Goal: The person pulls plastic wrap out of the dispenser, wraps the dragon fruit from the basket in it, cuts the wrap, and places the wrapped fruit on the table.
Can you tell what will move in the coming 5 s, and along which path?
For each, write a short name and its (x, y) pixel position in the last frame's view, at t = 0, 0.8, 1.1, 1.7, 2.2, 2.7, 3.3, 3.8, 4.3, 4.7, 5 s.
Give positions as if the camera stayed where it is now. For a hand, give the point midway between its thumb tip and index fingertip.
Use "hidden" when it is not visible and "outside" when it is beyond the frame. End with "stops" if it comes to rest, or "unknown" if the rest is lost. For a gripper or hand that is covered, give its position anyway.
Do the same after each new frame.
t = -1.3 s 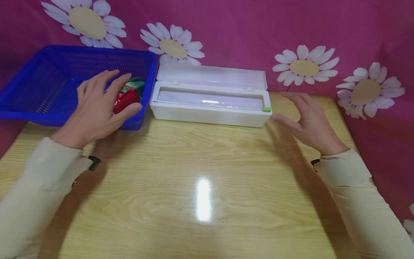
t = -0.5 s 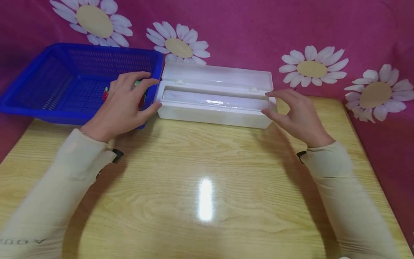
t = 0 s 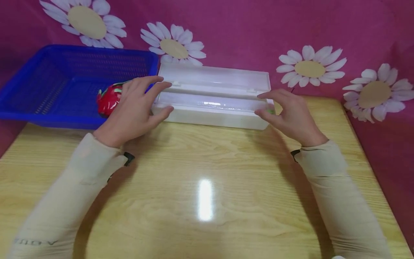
left hand: (176, 98) (195, 105) (197, 106) (189, 109) (186, 109) (185, 106) (187, 106) (187, 104) (185, 100) (186, 98) (187, 97)
right hand: (259, 106) (250, 106) (246, 108) (244, 114) (246, 114) (245, 111) (248, 107) (249, 103) (250, 101) (252, 100) (254, 99)

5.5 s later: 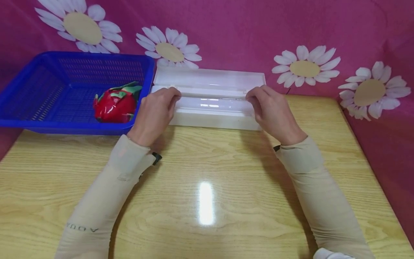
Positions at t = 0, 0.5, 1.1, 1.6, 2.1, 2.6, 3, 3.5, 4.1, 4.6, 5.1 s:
clear plastic wrap sheet: (212, 102) (211, 102) (211, 101) (211, 99) (211, 98) (212, 96) (212, 96) (213, 94) stops
left hand: (183, 99) (183, 99) (179, 96) (179, 93) (177, 90) (175, 87) (174, 85) (171, 83) (168, 79) (164, 77) (159, 76)
right hand: (251, 100) (248, 102) (250, 101) (253, 97) (256, 94) (259, 91) (261, 89) (265, 88) (271, 85) (276, 81) (283, 81)

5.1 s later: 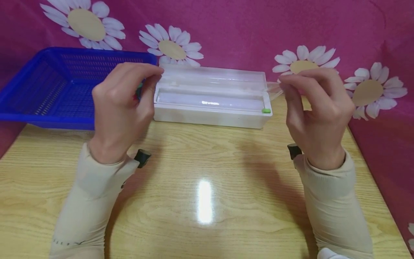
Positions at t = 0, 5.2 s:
clear plastic wrap sheet: (216, 89) (214, 141)
left hand: (163, 74) (138, 164)

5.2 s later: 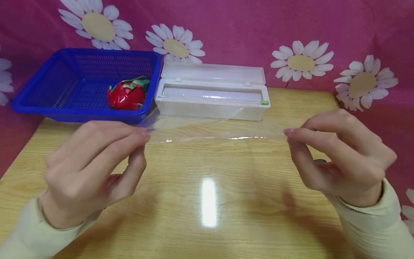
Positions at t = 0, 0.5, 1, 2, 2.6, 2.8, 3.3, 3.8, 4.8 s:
clear plastic wrap sheet: (213, 124) (209, 136) (207, 144) (209, 153) stops
left hand: (149, 142) (155, 151) (169, 165) (178, 190) (178, 195) (179, 191) (180, 170) (179, 161) (171, 130)

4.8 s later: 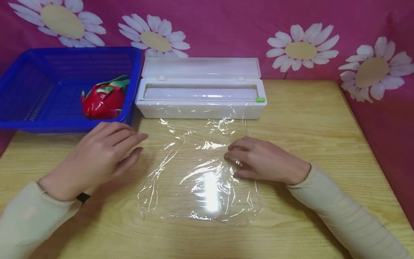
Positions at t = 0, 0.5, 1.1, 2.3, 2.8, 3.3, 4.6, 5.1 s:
left hand: (150, 141) (143, 132) (130, 118) (111, 108) (114, 102) (113, 92) (119, 98) (122, 98)

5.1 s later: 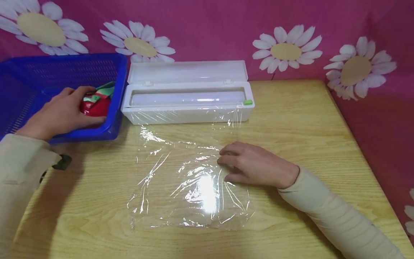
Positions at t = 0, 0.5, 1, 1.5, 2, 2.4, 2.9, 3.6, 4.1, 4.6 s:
red dragon fruit with green leaves: (94, 104) (93, 104) (83, 98) (73, 92) (68, 90) (68, 91) (71, 96) (83, 105) (95, 112) (99, 122)
left hand: (108, 105) (105, 105) (97, 95) (89, 90) (83, 86) (85, 87) (90, 92) (100, 102) (110, 111) (116, 117)

